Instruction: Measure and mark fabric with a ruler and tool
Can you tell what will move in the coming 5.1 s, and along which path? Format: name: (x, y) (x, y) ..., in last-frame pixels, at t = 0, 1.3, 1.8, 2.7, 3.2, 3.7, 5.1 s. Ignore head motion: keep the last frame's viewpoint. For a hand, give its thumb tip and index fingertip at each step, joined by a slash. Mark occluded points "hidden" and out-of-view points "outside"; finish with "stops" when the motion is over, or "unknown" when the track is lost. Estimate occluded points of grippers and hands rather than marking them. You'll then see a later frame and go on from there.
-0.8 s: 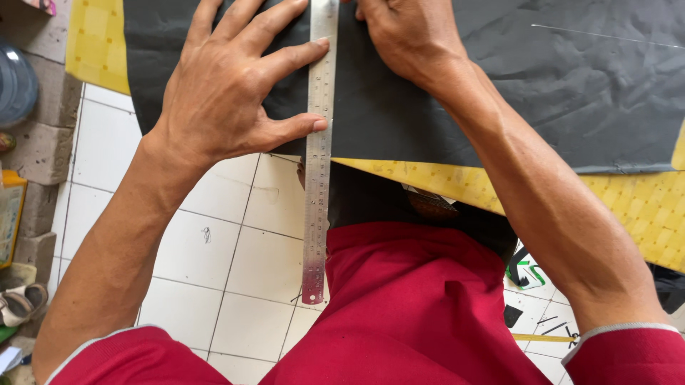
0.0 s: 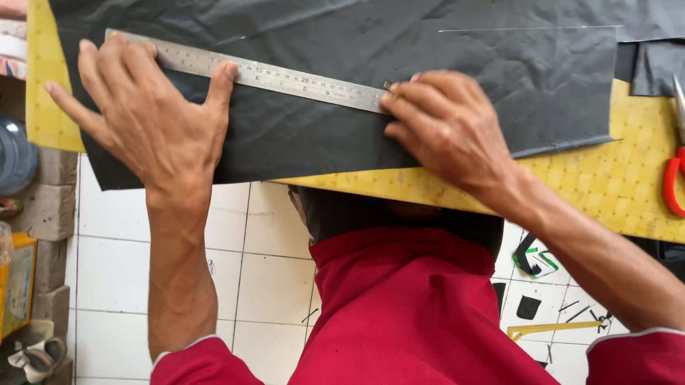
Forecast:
steel ruler: (257, 74) (326, 46) (324, 42) (315, 37) (315, 40) (317, 36) (289, 55)
thin brass marking tool: (387, 86) (473, 25) (473, 24) outside (475, 36) (478, 34) (247, 16)
left hand: (235, 54)/(153, 61) (337, 114)/(275, 49) (340, 110)/(277, 49) (339, 108)/(284, 51) (341, 102)/(284, 48) (408, 111)/(370, 47) (393, 127)/(359, 63)
right hand: (385, 125)/(387, 100) (462, 40)/(459, 35) (462, 39)/(463, 30) (515, 20)/outside (456, 34)/(457, 36) (456, 33)/(459, 34) (265, 12)/(249, 14)

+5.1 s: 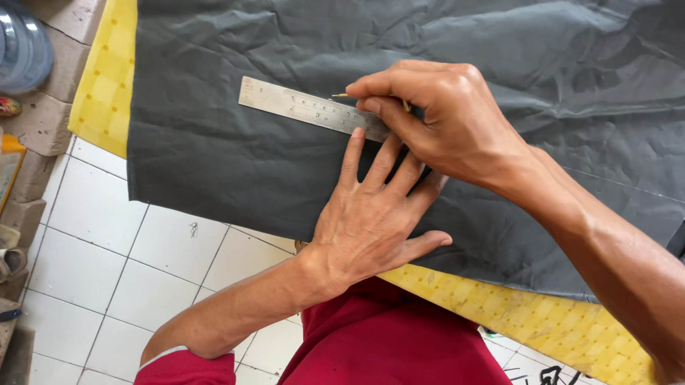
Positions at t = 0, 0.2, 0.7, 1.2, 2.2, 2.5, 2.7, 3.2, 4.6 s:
steel ruler: (370, 125) (367, 126) (375, 133) (386, 139) (433, 181) (430, 187) (447, 197) (630, 269) (542, 233)
thin brass marking tool: (351, 96) (341, 101) (448, 136) (535, 165) (649, 290) (679, 323) (678, 324) outside (678, 274)
left hand: (447, 236)/(440, 168) (446, 236)/(438, 169) (443, 241)/(442, 165) (452, 241)/(444, 170) (432, 193)/(453, 169) (432, 200)/(443, 178) (444, 210)/(451, 203) (642, 271)/(668, 258) (568, 345)/(591, 329)
right hand: (372, 101)/(353, 94) (364, 104)/(347, 95) (402, 119)/(395, 123) (587, 180)/(547, 169) outside outside/(668, 320) outside/(671, 322) outside (657, 281)/(660, 266)

